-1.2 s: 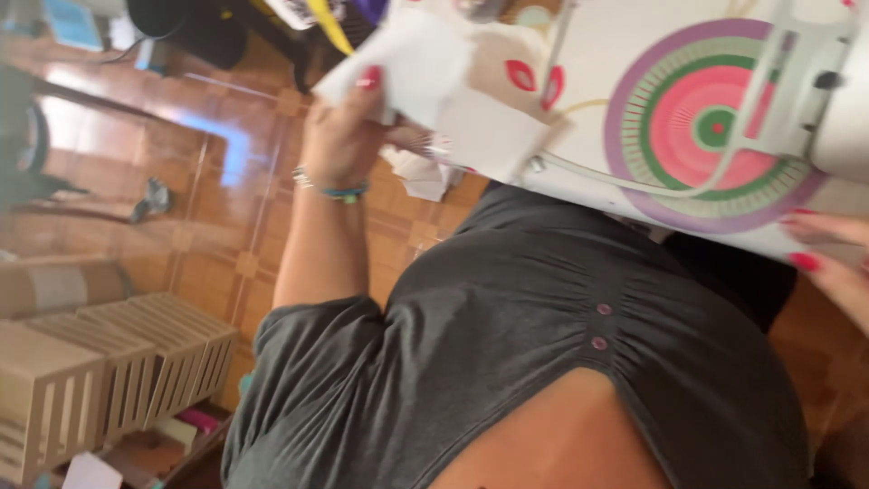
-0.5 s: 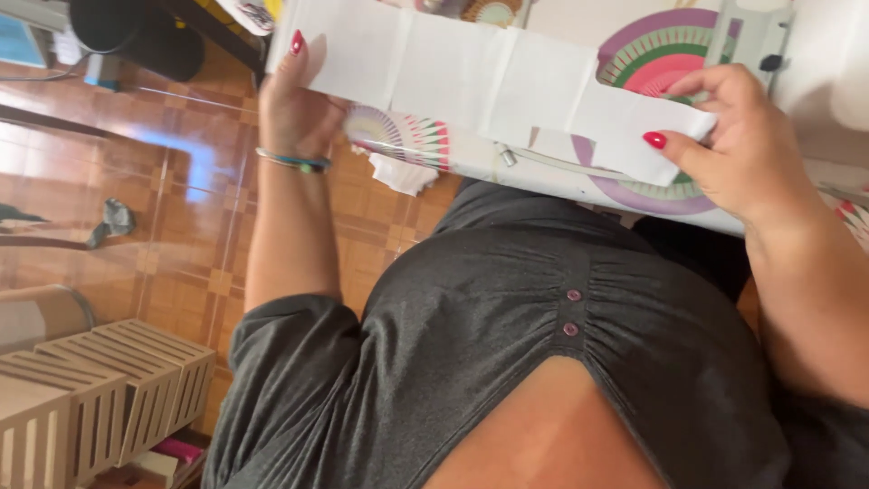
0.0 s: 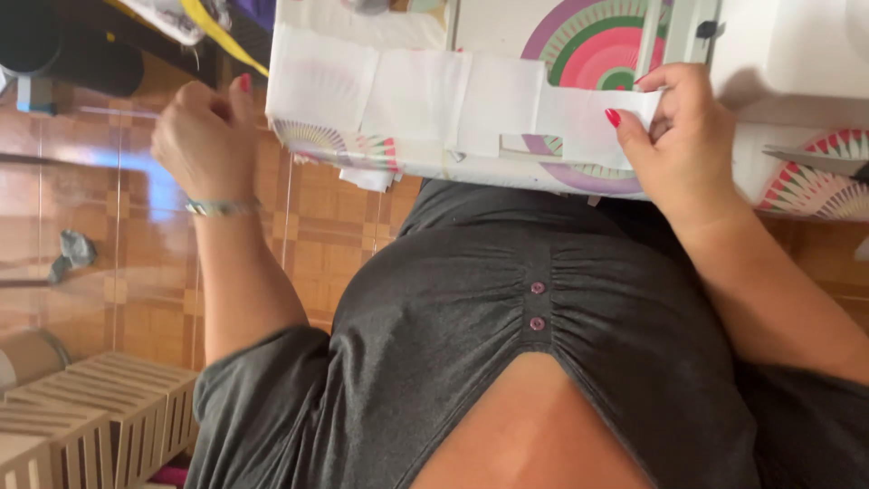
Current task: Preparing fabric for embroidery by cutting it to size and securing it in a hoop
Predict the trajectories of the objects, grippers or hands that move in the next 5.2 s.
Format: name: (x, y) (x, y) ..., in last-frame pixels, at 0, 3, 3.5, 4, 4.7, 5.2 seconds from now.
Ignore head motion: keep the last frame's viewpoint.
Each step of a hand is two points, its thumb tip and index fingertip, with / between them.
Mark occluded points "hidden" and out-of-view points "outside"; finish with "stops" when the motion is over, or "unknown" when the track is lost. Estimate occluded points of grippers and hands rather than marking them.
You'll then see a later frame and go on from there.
white stabilizer strip: (462, 102) (482, 100) stops
left hand: (253, 84)/(239, 116) (453, 118)/(455, 56) (451, 119)/(451, 54) (443, 113)/(444, 42) (450, 108)/(450, 38) (452, 112)/(453, 63)

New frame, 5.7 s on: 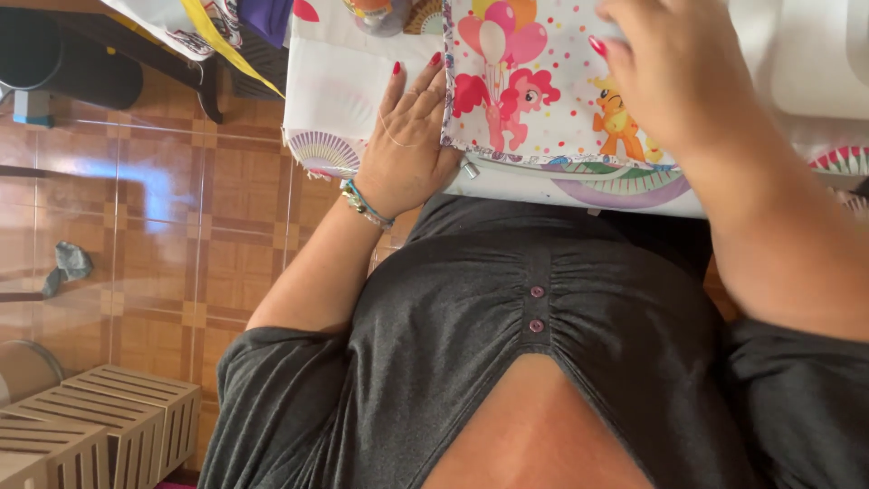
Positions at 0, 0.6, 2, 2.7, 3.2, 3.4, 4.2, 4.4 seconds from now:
pony print fabric: (557, 75) (573, 84) (564, 79) (573, 83) (579, 83) (580, 56) (566, 66) (570, 65)
left hand: (455, 143)/(463, 74) (421, 100)/(453, 86) (265, 301)/(257, 298) (450, 94)/(419, 59) (451, 74)/(471, 36) (443, 65)/(463, 21) (467, 76)/(461, 20) (466, 81)/(463, 24)
right hand: (616, 47)/(607, 12) (689, 177)/(668, 157) (612, 180)/(599, 150) (694, 162)/(695, 138) (692, 134)/(688, 109) (710, 102)/(684, 80) (668, 107)/(668, 76) (664, 120)/(660, 94)

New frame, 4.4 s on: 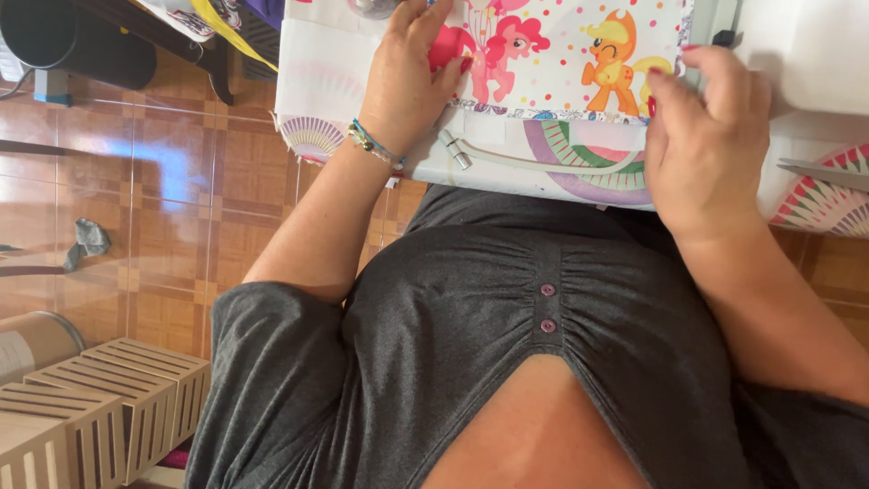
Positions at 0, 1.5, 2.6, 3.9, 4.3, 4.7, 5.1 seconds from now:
left hand: (456, 60)/outside (434, 132)/(475, 82) (451, 138)/(472, 77) (466, 53)/outside (491, 88)/outside stops
right hand: (658, 102)/(655, 75) (664, 162)/(637, 126) (649, 149)/(631, 135) (658, 158)/(642, 132) (640, 159)/(633, 137) (641, 157)/(634, 138) (713, 145)/(714, 118)

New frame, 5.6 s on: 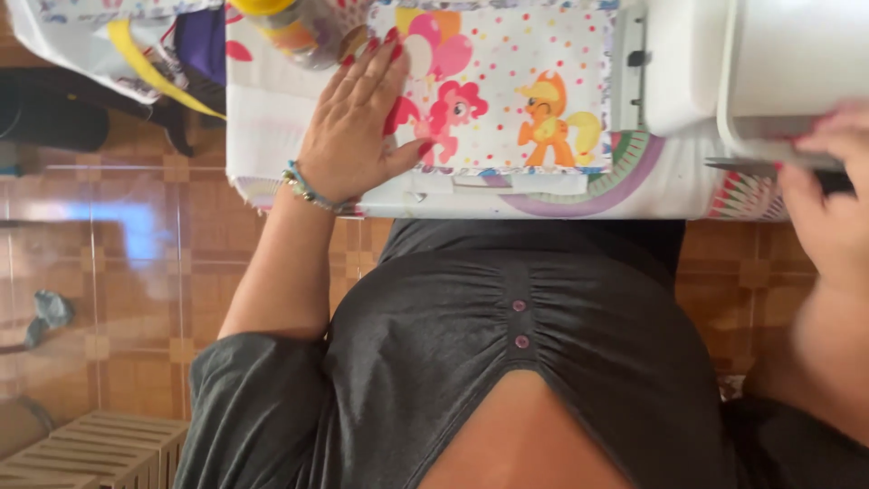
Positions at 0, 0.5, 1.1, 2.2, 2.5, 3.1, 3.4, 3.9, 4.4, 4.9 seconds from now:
grey inner embroidery hoop: (801, 61) (611, 100) (441, 59) (483, 87) (481, 90) (481, 94) (484, 91) stops
left hand: (429, 143)/(404, 54) (430, 143)/(402, 57) (425, 142)/(399, 56) (431, 141)/(396, 62) (433, 146)/(397, 63) (435, 140)/(395, 59) (426, 124)/(397, 62) (389, 111)/(389, 62) (387, 120)/(388, 64) (428, 97)/(396, 41)
right hand: (799, 146)/(809, 140) (569, 253)/(530, 234) (439, 183)/(386, 167) (569, 129)/(551, 90) (573, 131)/(553, 97) (569, 137)/(557, 102) (569, 131)/(560, 87) stops

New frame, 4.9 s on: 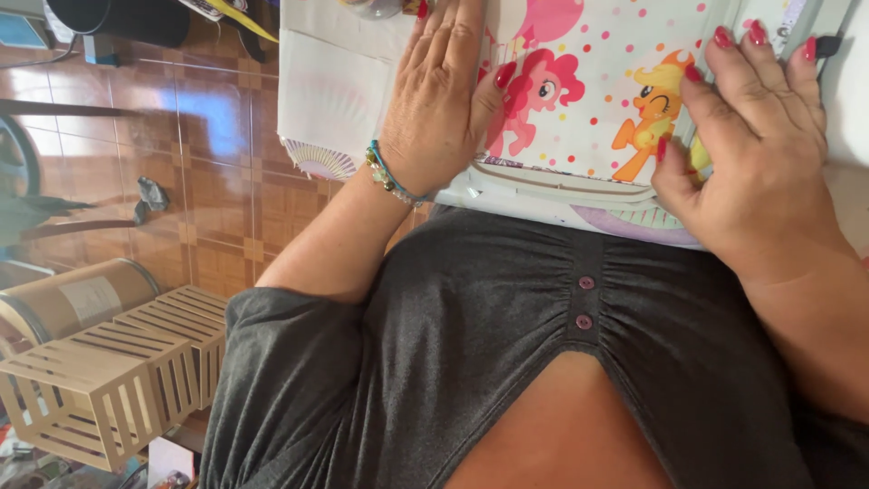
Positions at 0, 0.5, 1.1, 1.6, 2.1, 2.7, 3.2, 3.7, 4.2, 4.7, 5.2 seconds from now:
grey inner embroidery hoop: (587, 75) (583, 74) (586, 74) (588, 70) (589, 67) (586, 66) (594, 56) (591, 67) stops
left hand: (504, 73)/outside (462, 68)/outside (444, 82)/(444, 22) (459, 44)/(469, 3) (470, 49)/outside (475, 46)/outside (472, 47)/outside (480, 44)/outside (482, 37)/outside (510, 70)/outside (545, 81)/outside

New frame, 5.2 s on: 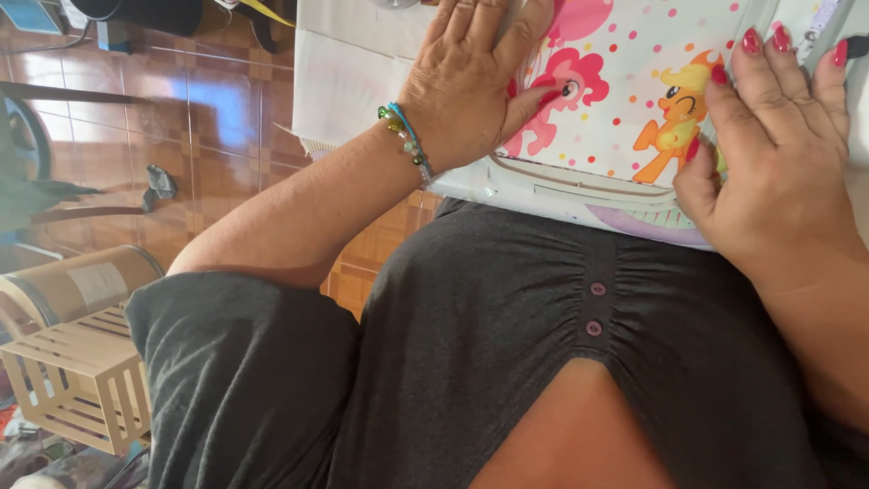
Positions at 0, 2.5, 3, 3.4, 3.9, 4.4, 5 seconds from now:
right hand: (705, 139)/(712, 82) (711, 143)/(712, 83) (721, 134)/(717, 77) (711, 133)/(708, 79) (718, 137)/(710, 84) stops

